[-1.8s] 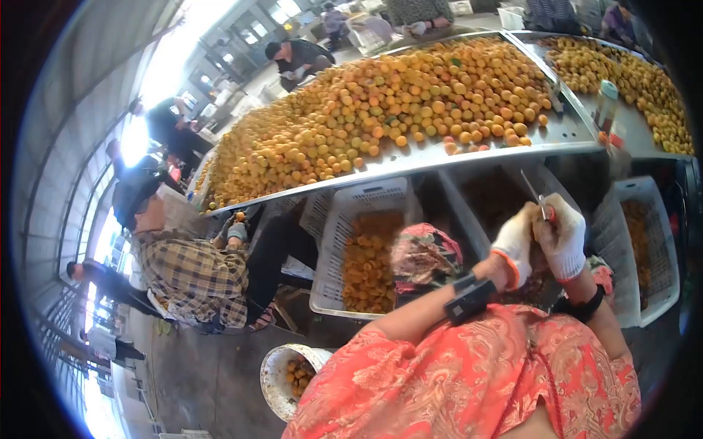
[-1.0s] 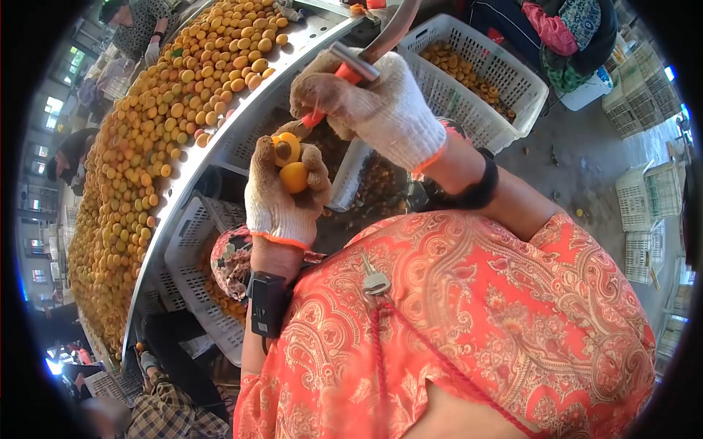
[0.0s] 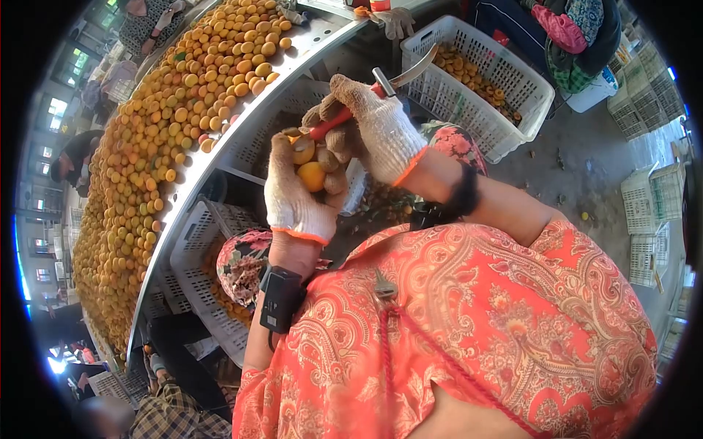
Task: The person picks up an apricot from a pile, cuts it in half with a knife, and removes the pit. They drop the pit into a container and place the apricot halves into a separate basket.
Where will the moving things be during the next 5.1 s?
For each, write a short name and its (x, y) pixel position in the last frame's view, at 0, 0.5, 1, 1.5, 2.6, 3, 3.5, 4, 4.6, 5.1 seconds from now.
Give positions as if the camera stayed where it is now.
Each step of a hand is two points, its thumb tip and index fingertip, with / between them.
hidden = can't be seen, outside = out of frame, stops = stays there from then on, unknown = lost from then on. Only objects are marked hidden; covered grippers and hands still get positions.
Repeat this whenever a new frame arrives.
red-handled curved knife: (379, 90) (361, 107) (349, 113) (344, 112) (281, 141) (286, 143) (285, 142) (291, 145) (292, 135) (300, 130)
orange apricot: (308, 165) (235, 193) hidden hidden hidden hidden hidden hidden hidden hidden
orange apricot: hidden hidden hidden hidden (258, 142) (251, 140) (243, 132) (261, 126) (268, 116) (279, 114)
left hand: (277, 135)/(303, 136) (224, 169)/(233, 167) (158, 210)/(158, 205) (205, 140)/(209, 135) (257, 150)/(252, 120) (257, 145)/(251, 121) (247, 131)/(242, 115) (249, 128)/(267, 109) (249, 114)/(269, 106) (256, 114)/(276, 110)
right hand: (337, 81)/(324, 110) (329, 116)/(332, 123) (331, 135)/(331, 133) (342, 128)/(341, 130) (289, 165)/(295, 148) (292, 168)/(301, 150) (293, 167)/(301, 151) (299, 166)/(303, 147) (307, 156)/(319, 142) (309, 151)/(320, 137)

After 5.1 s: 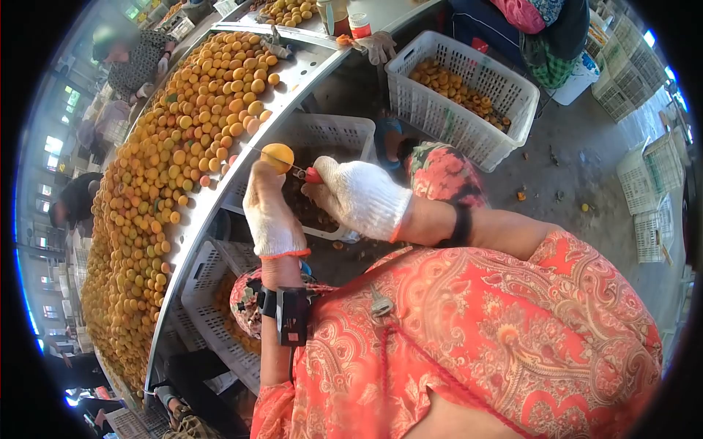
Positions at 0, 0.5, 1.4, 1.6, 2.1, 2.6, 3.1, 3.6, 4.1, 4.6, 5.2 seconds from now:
red-handled curved knife: (299, 172) (301, 167) (291, 128) (283, 123) (250, 180) (261, 142) (216, 176) (261, 232) (264, 203) (295, 207) (329, 115)
orange apricot: (277, 158) (286, 155) hidden hidden hidden hidden hidden hidden (316, 232) (314, 232) (307, 222)
left hand: (255, 161)/(273, 154) (264, 155)/(294, 149) (313, 173)/(308, 145) (295, 175)/(303, 146) (263, 192)/(288, 163) (258, 183)/(285, 173) (221, 203)/(257, 160) (284, 213)/(328, 197) (271, 191)/(305, 191) (271, 196)/(316, 201) (299, 207)/(310, 181)
right hand: (310, 192)/(319, 176) (312, 183)/(314, 164) (298, 151)/(307, 157) (287, 149)/(293, 153) (263, 206)/(283, 189) (265, 169)/(280, 158) (232, 206)/(249, 191) (290, 236)/(292, 218) (289, 206)/(290, 189) (322, 221)/(305, 196) (307, 161)/(335, 141)

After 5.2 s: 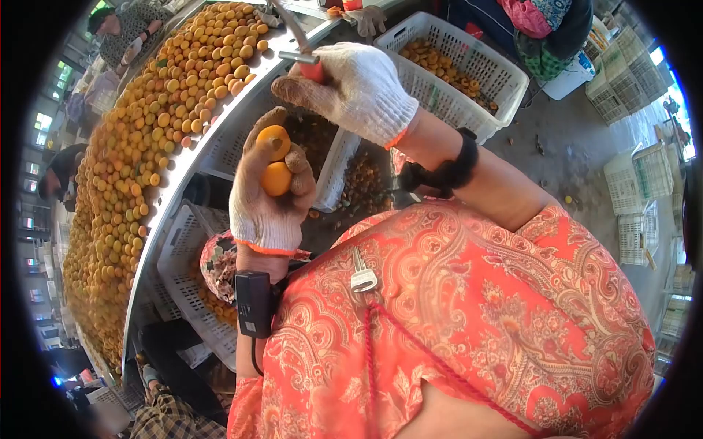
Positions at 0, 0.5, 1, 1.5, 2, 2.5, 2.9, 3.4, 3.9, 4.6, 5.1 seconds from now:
red-handled curved knife: (304, 57) (337, 42) (351, 46) (337, 44) (356, 45) (348, 55) (330, 52) (329, 49) (266, 115) (249, 140) (261, 139)
orange apricot: (275, 160) (282, 159) (282, 157) (289, 165) (297, 149) (304, 125) (295, 136) (291, 133) (282, 155) (266, 187) (285, 206)
left hand: (267, 142)/(281, 122) (286, 143)/(291, 129) (287, 140)/(283, 127) (291, 141)/(292, 130) (299, 128)/(294, 122) (314, 127)/(310, 114) (278, 109)/(296, 115) (275, 113)/(298, 116) (250, 115)/(274, 122) (234, 138)/(257, 147) (252, 146)/(289, 175)
right hand: (279, 96)/(309, 84) (269, 86)/(283, 96) (281, 69)/(281, 88) (275, 60)/(284, 93) (309, 45)/(319, 75) (318, 54)/(331, 75) (299, 56)/(303, 73) (299, 49)/(309, 71) (271, 133)/(270, 120) (257, 166)/(248, 134) (272, 159)/(272, 146)

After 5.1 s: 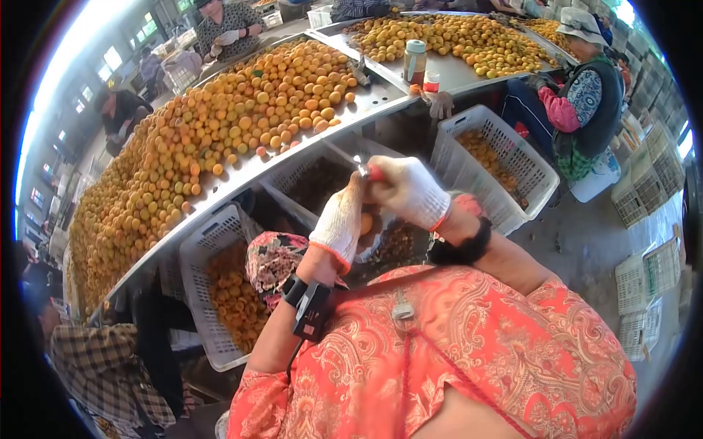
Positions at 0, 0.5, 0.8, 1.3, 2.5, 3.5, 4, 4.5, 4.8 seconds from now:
orange apricot: (364, 223) (227, 213) hidden hidden hidden hidden hidden hidden hidden
orange apricot: hidden hidden hidden (298, 121) (345, 138) (346, 141) (345, 141) (342, 138) (349, 134)
left hand: (358, 171)/(372, 203) (224, 203)/(232, 205) (174, 232)/(171, 234) (297, 124)/(299, 117) (348, 144)/(341, 126) (342, 137)/(340, 130) (328, 133)/(347, 139) (327, 135)/(331, 128) (348, 141)/(345, 125)
right hand: (367, 185)/(369, 177) (366, 173)/(371, 164) (368, 183)/(373, 179) (374, 185)/(379, 185) (369, 170)/(373, 173) (361, 187)/(373, 182) (361, 182)/(376, 175) stops

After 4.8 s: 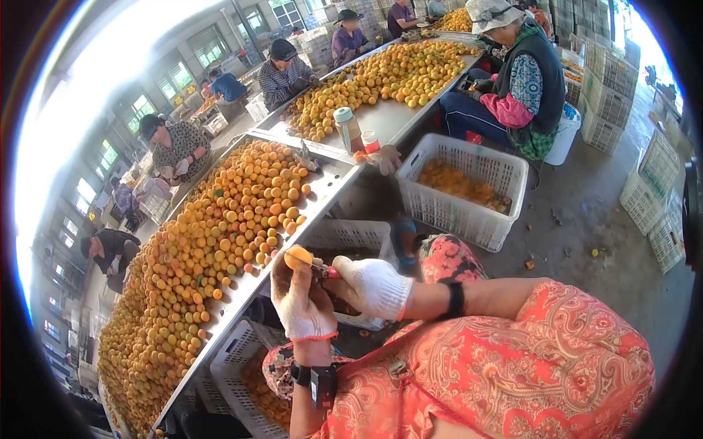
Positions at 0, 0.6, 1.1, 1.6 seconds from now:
red-handled curved knife: (325, 270) (359, 232) (341, 253) (335, 260)
orange apricot: (298, 258) (298, 275) (342, 269) (341, 287)
left hand: (298, 267)/(292, 249) (292, 278)/(300, 261) (329, 265)/(341, 252) (351, 288)/(345, 260)
right hand: (329, 285)/(340, 275) (351, 249)/(358, 244) (344, 271)/(351, 261) (342, 281)/(348, 273)

